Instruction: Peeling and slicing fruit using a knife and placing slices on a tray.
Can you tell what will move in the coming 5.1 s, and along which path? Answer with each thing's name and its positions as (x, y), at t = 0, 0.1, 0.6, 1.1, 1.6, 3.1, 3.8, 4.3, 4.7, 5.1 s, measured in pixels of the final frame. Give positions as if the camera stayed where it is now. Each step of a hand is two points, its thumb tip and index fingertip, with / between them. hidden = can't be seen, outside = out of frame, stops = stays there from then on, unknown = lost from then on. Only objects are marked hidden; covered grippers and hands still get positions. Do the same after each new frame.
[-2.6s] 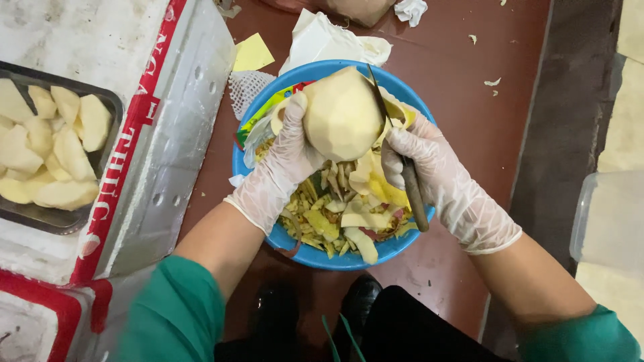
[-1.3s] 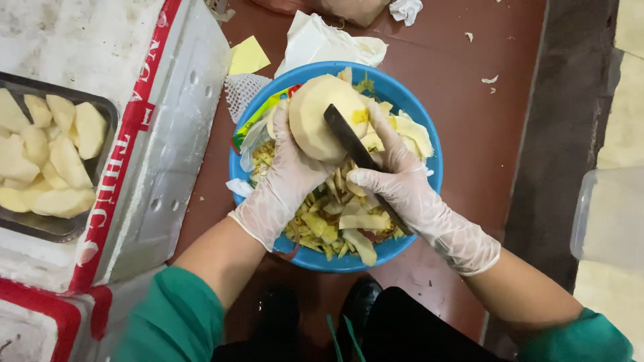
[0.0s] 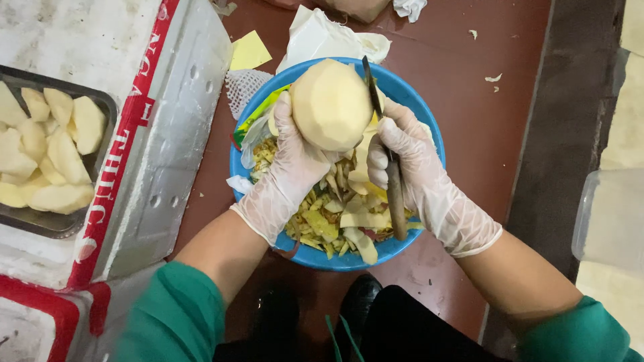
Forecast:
knife with wooden handle: (388, 148) (391, 148) (406, 172) (415, 168) (411, 164) (393, 191) (384, 177) (378, 178) (372, 174) (369, 168)
peeled pear: (331, 105) (329, 103) (307, 114) (327, 129) (356, 156) (332, 145) (340, 131) (341, 131) (341, 128) (343, 123)
left hand: (288, 94)/(321, 94) (287, 87)/(322, 88) (264, 90)/(304, 93) (280, 94)/(315, 99) (327, 114)/(345, 117) (288, 108)/(326, 109) (303, 109)/(333, 111) (299, 103)/(336, 109) (301, 103)/(334, 106) (302, 106)/(336, 103)
right hand: (383, 121)/(378, 96) (388, 119)/(379, 104) (394, 148)/(396, 110) (404, 145)/(409, 122) (371, 171)/(409, 109) (404, 170)/(383, 135) (391, 175)/(383, 119) (380, 178)/(383, 118) (366, 171)/(379, 114) (358, 167)/(375, 94)

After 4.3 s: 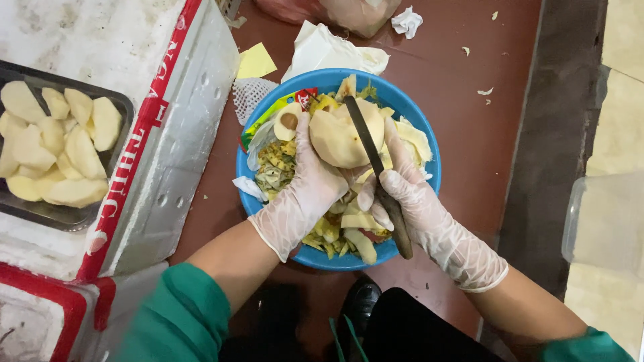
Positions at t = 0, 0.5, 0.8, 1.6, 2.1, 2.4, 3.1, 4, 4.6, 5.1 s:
peeled pear: (345, 134) (346, 131) (348, 127) (364, 127) (365, 128) (361, 129) (368, 137) (361, 138) (361, 145) (359, 150)
left hand: (307, 108)/(340, 115) (309, 107)/(338, 112) (309, 111)/(340, 109) (391, 145)/(332, 75) (371, 150)/(327, 72) (368, 149)/(322, 58) (357, 133)/(334, 88) (350, 132)/(330, 93) (360, 143)/(335, 95) (339, 146)/(327, 109)
right hand: (383, 174)/(385, 122) (369, 169)/(381, 118) (363, 164)/(378, 100) (383, 171)/(398, 109) (388, 168)/(382, 118) (383, 166)/(371, 132) (383, 172)/(385, 127) (371, 167)/(369, 141) (374, 172)/(369, 145) (376, 182)/(375, 145)

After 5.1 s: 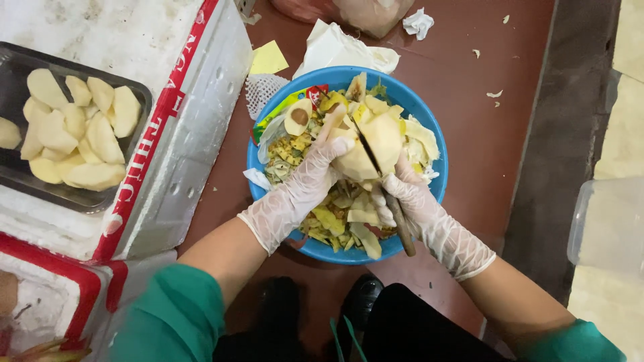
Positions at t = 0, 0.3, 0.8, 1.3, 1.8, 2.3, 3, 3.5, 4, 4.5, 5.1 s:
knife with wooden handle: (382, 181) (386, 187) (405, 204) (381, 207) (381, 210) (391, 189) (402, 208) (394, 206) (400, 203) (420, 174) (402, 174)
peeled pear: (368, 147) (340, 161) (310, 162) (319, 168) (323, 171) (345, 141) (351, 163) (348, 175) (355, 171) (355, 152) (359, 151)
peeled pear half: hidden (394, 138) (390, 163) (404, 155) stops
left hand: (349, 142)/(338, 106) (330, 145)/(336, 114) (283, 123)/(308, 112) (300, 129)/(323, 135) (319, 131)/(348, 142) (314, 114)/(351, 125) (347, 104)/(385, 131) (352, 144)/(360, 174) (355, 134)/(368, 158) (337, 119)/(361, 131) (350, 142)/(357, 108)
right hand: (385, 178)/(384, 143) (394, 174)/(375, 185) (421, 165)/(404, 214) (366, 216)/(368, 147) (352, 218)/(358, 157) (388, 182)/(384, 142) (393, 204)/(386, 148) (364, 213)/(356, 169) (369, 210)/(361, 159) (422, 155)/(403, 132) (403, 158)/(386, 128)

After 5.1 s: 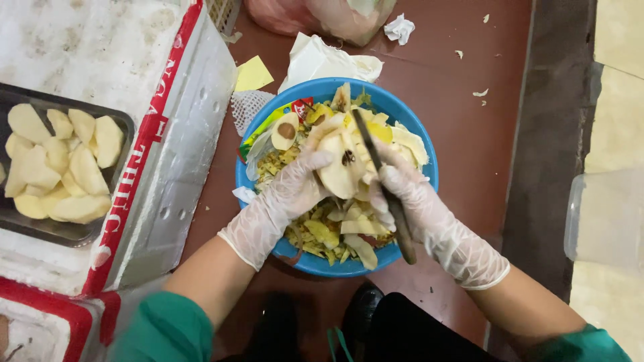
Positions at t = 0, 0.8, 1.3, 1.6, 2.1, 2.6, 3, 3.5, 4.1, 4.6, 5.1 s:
knife with wooden handle: (385, 185) (383, 182) (377, 190) (374, 191) (375, 189) (393, 195) (396, 193) (400, 178) (374, 196) (372, 197) (365, 188)
peeled pear: (342, 164) (353, 151) (339, 141) (334, 137) (338, 138) (337, 147) (343, 165) (326, 162) (336, 158) (333, 152) (331, 138)
left hand: (332, 156)/(337, 121) (357, 173)/(342, 108) (363, 172)/(316, 102) (376, 191)/(305, 99) (359, 167)/(309, 81) (346, 185)/(319, 83) (340, 190)/(345, 118) (307, 184)/(327, 124) (326, 147)/(323, 110) (335, 155)/(328, 109) (351, 160)/(319, 101)
right hand: (383, 170)/(367, 139) (379, 181)/(375, 138) (364, 189)/(363, 139) (362, 188)/(358, 140) (370, 172)/(364, 144) (391, 171)/(356, 159) (389, 171)/(377, 158) (394, 165)/(383, 125) (363, 181)/(355, 150) (356, 181)/(355, 148) (353, 176)/(351, 138)

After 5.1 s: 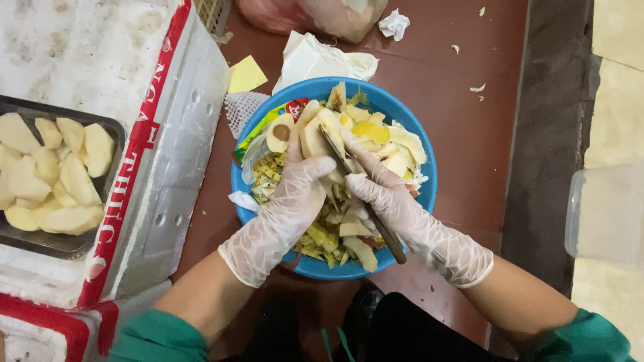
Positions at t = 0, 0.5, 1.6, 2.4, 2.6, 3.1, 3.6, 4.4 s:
knife with wooden handle: (361, 192) (363, 188) (377, 199) (369, 192) (374, 184) (352, 208) (375, 195) (369, 192)
peeled pear: (325, 142) (323, 143) (327, 166) (325, 161) (333, 168) (326, 158) (333, 149) (329, 152)
left hand: (346, 165)/(312, 104) (349, 157)/(317, 112) (315, 177)/(330, 120) (296, 129)/(325, 130) (293, 125)/(332, 129) (302, 117)/(324, 117) (318, 142)/(313, 123) (334, 161)/(312, 126)
right hand: (348, 181)/(346, 141) (349, 170)/(344, 136) (366, 176)/(348, 157) (346, 196)/(352, 152) (355, 182)/(349, 161) (344, 207)/(344, 155) (367, 196)/(358, 145) (364, 191)/(354, 145)

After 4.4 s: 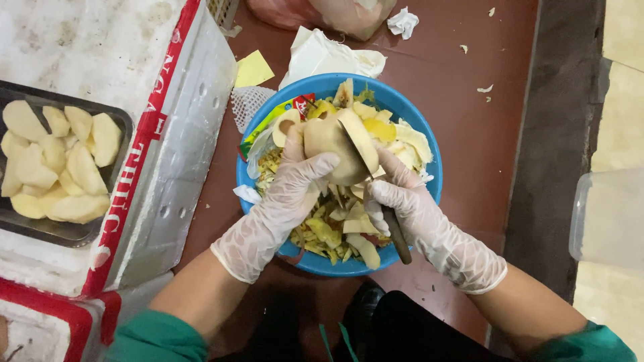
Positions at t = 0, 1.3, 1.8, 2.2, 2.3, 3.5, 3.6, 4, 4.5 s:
knife with wooden handle: (377, 189) (403, 188) (413, 186) (226, 160) (187, 162) (344, 217) (337, 231) (367, 214) (392, 203)
peeled pear: (338, 148) (336, 163) (316, 164) hidden hidden (303, 168) (308, 171) (337, 167) (357, 165)
pear slice: (359, 139) (367, 143) (379, 149) (191, 125) (145, 126) (45, 131) stops
left hand: (343, 157)/(321, 122) (331, 152)/(329, 125) (302, 137)/(317, 131) (300, 150)/(307, 155) (289, 147)/(298, 151) (264, 146)/(312, 145) (269, 153)/(320, 143) (320, 150)/(333, 141) (345, 142)/(344, 131)
right hand: (372, 188)/(364, 142) (417, 156)/(409, 207) (427, 149)/(422, 204) (188, 134)/(182, 140) (139, 134)/(135, 140) (330, 206)/(322, 162) (323, 219)/(316, 165) (351, 201)/(352, 161) (390, 188)/(370, 155)

